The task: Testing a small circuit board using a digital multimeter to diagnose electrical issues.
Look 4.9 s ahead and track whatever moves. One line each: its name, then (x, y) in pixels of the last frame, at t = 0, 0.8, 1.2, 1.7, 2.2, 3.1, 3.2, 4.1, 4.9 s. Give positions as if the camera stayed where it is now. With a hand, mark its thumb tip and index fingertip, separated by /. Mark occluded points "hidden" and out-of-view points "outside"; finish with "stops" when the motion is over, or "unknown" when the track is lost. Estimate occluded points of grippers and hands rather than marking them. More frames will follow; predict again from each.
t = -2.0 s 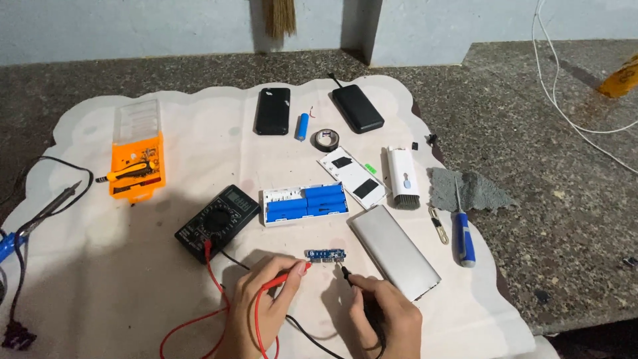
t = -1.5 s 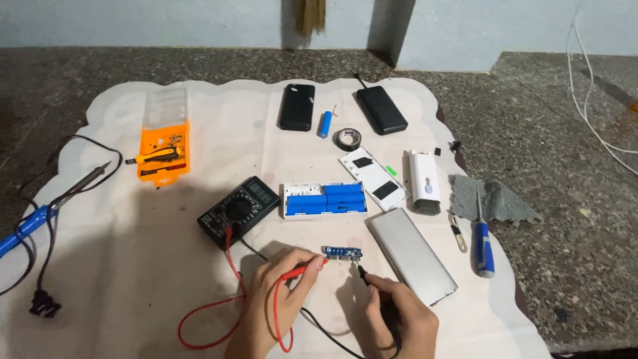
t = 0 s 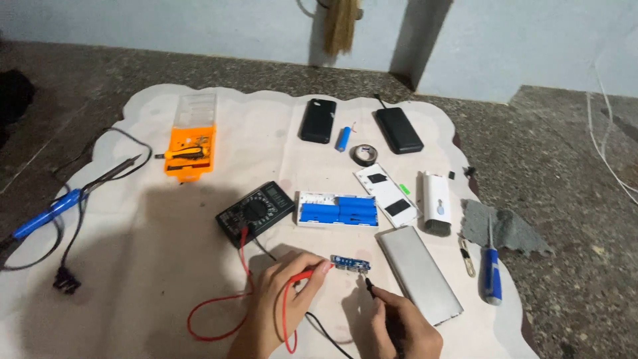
red multimeter probe: (311, 273) (310, 275) (311, 275) (313, 272) (313, 273) (312, 274) (312, 274) (318, 277) (341, 273)
left hand: (325, 265)/(324, 267) (327, 267)/(324, 272) (327, 266)/(323, 271) (328, 266)/(330, 264) (327, 266)/(326, 270) (326, 267)/(324, 271) (327, 268)/(324, 272) (335, 272)/(336, 273) (360, 269)/(364, 263)

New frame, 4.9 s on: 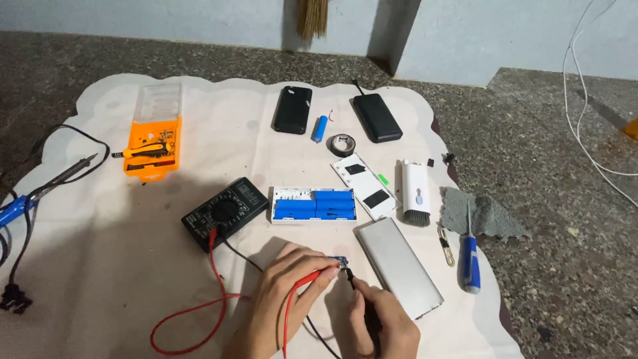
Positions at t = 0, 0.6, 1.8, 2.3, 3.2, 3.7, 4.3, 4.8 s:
red multimeter probe: (315, 275) (316, 274) (301, 282) (95, 214) (182, 189) (253, 177) (258, 186) (286, 234)
black multimeter probe: (361, 294) (360, 293) hidden (259, 257) (266, 233) (358, 173) (362, 172) (367, 271)
left hand: (334, 270)/(339, 263) (336, 268)/(337, 264) (313, 274)/(312, 274) (95, 204)/(118, 208) (194, 173)/(188, 208) (269, 163)/(253, 194) (283, 180)/(256, 200) (303, 232)/(308, 229)

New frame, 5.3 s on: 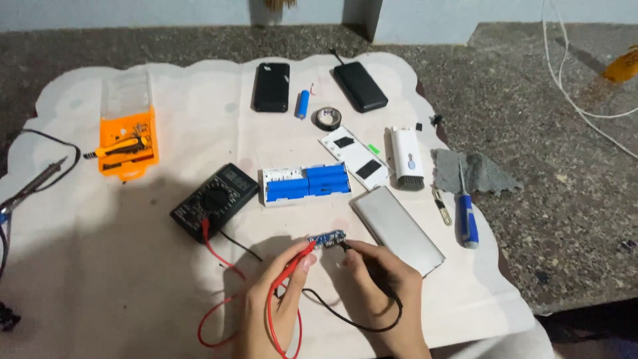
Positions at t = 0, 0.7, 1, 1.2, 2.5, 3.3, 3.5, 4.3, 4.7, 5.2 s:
red multimeter probe: (298, 258) (313, 260) (312, 259) (312, 260) (311, 261) (310, 263) stops
left hand: (306, 267)/(310, 250) (317, 265)/(323, 248) (317, 265)/(325, 248) (317, 265)/(323, 249) (317, 263)/(323, 248) (315, 265)/(325, 252) stops

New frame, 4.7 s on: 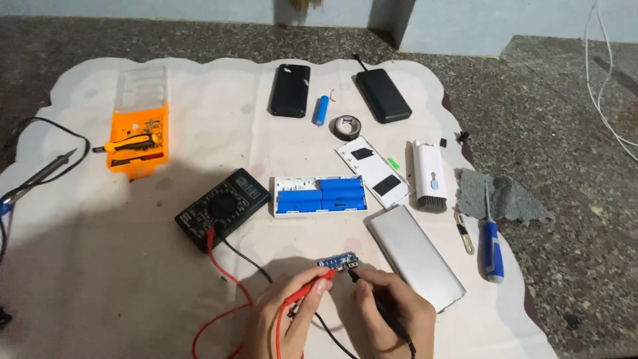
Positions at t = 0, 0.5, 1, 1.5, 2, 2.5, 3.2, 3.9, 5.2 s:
left hand: (322, 283)/(332, 274) (322, 285)/(333, 275) (311, 286)/(319, 278) (309, 285)/(317, 274) (317, 286)/(323, 268) (318, 288)/(324, 272) (313, 289)/(319, 271) (314, 288)/(319, 270) (306, 285)/(313, 272)

